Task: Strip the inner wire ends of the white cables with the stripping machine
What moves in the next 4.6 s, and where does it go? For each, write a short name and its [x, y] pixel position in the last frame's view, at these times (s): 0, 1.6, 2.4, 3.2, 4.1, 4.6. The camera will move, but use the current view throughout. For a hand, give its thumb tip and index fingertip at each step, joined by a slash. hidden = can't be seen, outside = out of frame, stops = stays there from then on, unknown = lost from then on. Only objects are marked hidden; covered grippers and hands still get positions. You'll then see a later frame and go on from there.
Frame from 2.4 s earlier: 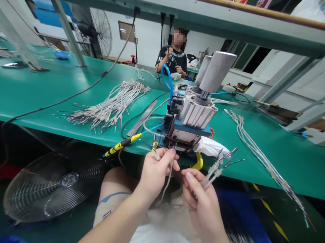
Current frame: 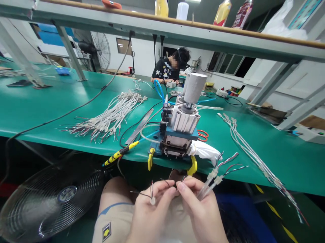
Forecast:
small bunch of white cables: [180, 190] [171, 188] [171, 191] [173, 186] stops
left hand: [177, 187]/[175, 185] [179, 189]/[179, 188] [177, 195]/[178, 202] [174, 189]/[170, 193] [175, 191]/[166, 195] [171, 191]/[166, 199]

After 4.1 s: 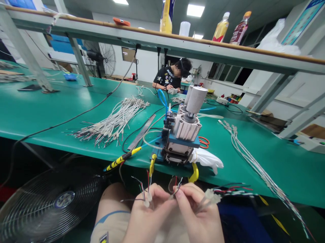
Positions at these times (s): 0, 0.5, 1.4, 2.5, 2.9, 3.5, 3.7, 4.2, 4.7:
left hand: [178, 199]/[168, 203] [174, 199]/[168, 206] [174, 203]/[171, 206] [176, 198]/[172, 209] [178, 199]/[172, 203] [175, 199]/[173, 211] [177, 198]/[174, 209] [178, 201]/[174, 207] [175, 202]/[170, 207]
right hand: [178, 191]/[172, 195] [178, 188]/[178, 196] [177, 197]/[175, 199] [177, 193]/[178, 196] [183, 185]/[183, 193] [192, 191]/[185, 202] [195, 190]/[189, 183] [185, 195]/[183, 199] [196, 190]/[192, 186]

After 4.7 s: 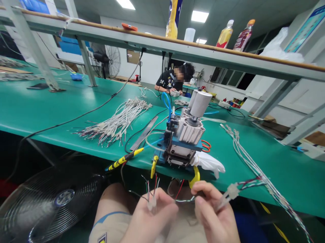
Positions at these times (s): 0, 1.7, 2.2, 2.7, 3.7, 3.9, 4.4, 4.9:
right hand: [197, 193]/[193, 189] [179, 194]/[177, 202] [190, 183]/[187, 189] [176, 198]/[176, 208] [197, 185]/[194, 191] [184, 199]/[178, 198] [178, 201]/[177, 201] [177, 197]/[182, 209]

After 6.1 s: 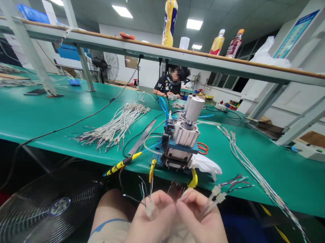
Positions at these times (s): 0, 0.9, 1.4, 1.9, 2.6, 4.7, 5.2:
right hand: [176, 201]/[179, 212] [176, 202]/[175, 209] [175, 200]/[174, 207] [178, 202]/[177, 209] [177, 201]/[177, 211] [177, 198]/[173, 197] [178, 194]/[180, 208]

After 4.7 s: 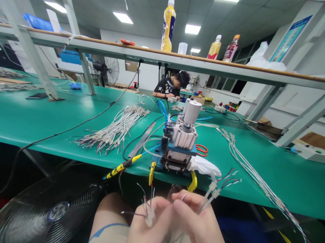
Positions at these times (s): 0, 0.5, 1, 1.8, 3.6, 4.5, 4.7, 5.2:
small bunch of white cables: [179, 204] [178, 206] [177, 208] [177, 201] [179, 209] [180, 202] [181, 203] [184, 209]
right hand: [176, 200]/[173, 200] [177, 196]/[179, 210] [176, 196]/[177, 218] [175, 196]/[176, 200] [179, 196]/[181, 213] [176, 197]/[179, 209] [181, 193]/[180, 202] [185, 201]/[190, 216]

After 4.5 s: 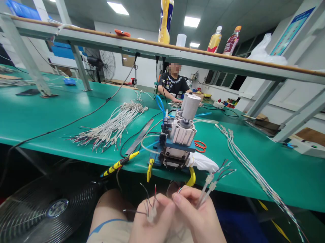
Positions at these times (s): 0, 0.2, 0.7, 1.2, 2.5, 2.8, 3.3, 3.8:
small bunch of white cables: [178, 199] [179, 200] [182, 206] [180, 196] [183, 193] [181, 194] [180, 197] [179, 196]
left hand: [173, 201]/[171, 211] [174, 201]/[172, 212] [183, 212]/[177, 227] [179, 197]/[177, 212] [169, 164]/[170, 174] [170, 162]/[170, 172] stops
right hand: [174, 195]/[177, 206] [179, 190]/[178, 199] [183, 198]/[188, 213] [180, 183]/[182, 194] [186, 191]/[181, 194] [184, 191]/[179, 197] [183, 193]/[178, 197] [183, 194]/[178, 198]

